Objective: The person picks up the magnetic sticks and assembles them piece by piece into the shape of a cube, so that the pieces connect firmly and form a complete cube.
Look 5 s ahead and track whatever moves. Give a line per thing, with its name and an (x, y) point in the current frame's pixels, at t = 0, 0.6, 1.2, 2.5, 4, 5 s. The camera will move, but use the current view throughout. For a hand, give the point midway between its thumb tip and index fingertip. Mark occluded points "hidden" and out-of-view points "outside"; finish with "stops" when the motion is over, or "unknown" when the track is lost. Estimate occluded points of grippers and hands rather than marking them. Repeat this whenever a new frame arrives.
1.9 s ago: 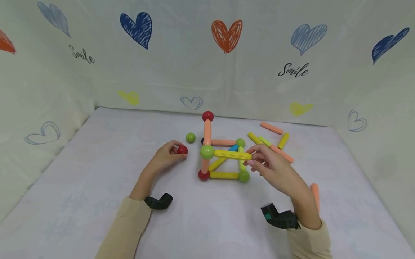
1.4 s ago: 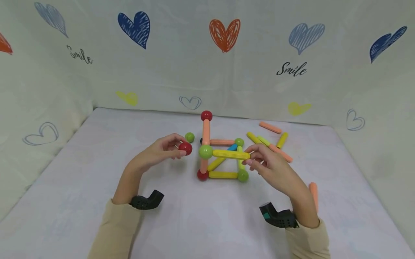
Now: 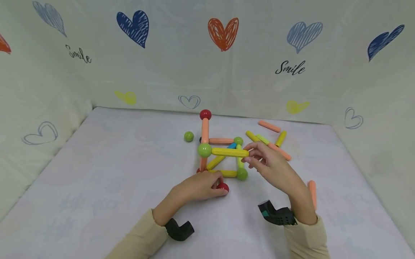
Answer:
red magnetic ball: (223, 189) (224, 191) (224, 191) (223, 190) (255, 152) (254, 151)
left hand: (223, 193) (214, 164) (213, 154) stops
right hand: (244, 157) (242, 157) (241, 158) (219, 194) (252, 153) (287, 145)

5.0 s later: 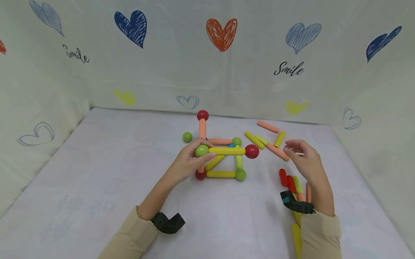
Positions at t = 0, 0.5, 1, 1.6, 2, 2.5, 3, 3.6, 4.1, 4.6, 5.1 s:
peach magnetic stick: (278, 152) (278, 152) (276, 154) (273, 156) (276, 154) (281, 154) (271, 157) (249, 165) stops
right hand: (285, 145) (288, 156) (285, 162) (286, 156) (282, 160) (287, 152) (269, 153) (247, 160) (243, 163) (260, 158) (287, 190)

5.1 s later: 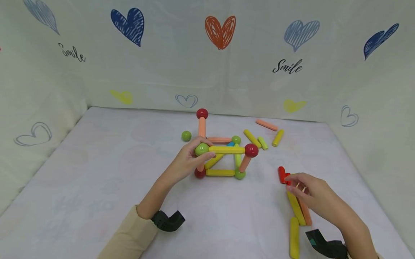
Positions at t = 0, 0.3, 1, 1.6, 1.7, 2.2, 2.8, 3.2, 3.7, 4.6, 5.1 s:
short red magnetic stick: (282, 175) (282, 175) (279, 173) (266, 164) (268, 160) (229, 162) (214, 161) stops
right hand: (285, 188) (291, 197) (279, 179) (271, 173) (271, 170) (233, 169) (216, 169) (216, 166) (241, 169) (301, 168) (308, 187)

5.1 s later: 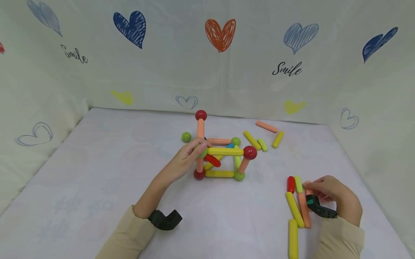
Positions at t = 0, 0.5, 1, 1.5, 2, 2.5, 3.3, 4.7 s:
peach magnetic stick: (309, 192) (289, 190) (257, 186) (228, 172) (227, 179) (232, 187) (228, 173) (228, 166)

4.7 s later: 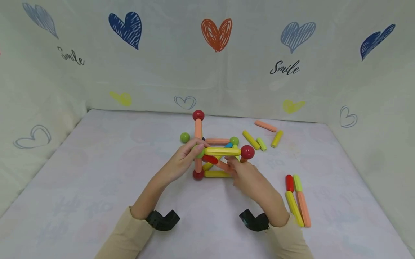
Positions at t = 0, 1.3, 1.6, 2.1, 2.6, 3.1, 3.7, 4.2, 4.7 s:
magnetic stick cube frame: (215, 153) (214, 153) (213, 155) (214, 156) (217, 156) (222, 147) stops
red magnetic ball: (247, 152) (234, 166) (217, 171) (216, 172) (210, 170) (206, 152) stops
peach magnetic stick: hidden (230, 179) (214, 185) (214, 186) (208, 184) (204, 166) stops
short red magnetic stick: (210, 159) (201, 155) (194, 152) (194, 152) (198, 150) hidden hidden hidden hidden
peach magnetic stick: (225, 167) (215, 172) (204, 173) (204, 173) (202, 169) hidden hidden hidden hidden
left hand: (205, 148) (189, 144) (188, 167) (206, 193) (206, 188) (203, 172) (202, 166) (192, 147) (206, 154)
right hand: (226, 172) (226, 192) (219, 190) (239, 173) (240, 181) (238, 175) (270, 165) (301, 193) (299, 205)

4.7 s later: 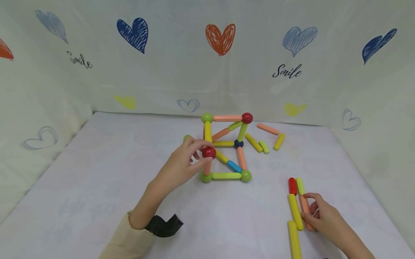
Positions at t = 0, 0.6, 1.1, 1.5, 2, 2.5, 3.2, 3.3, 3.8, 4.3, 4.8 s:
peach magnetic stick: (307, 212) (309, 212) (307, 201) (274, 162) (232, 148) (229, 149) (232, 150) (232, 151) (234, 151) stops
right hand: (303, 208) (304, 207) (303, 194) (276, 164) (235, 153) (231, 153) (238, 159) stops

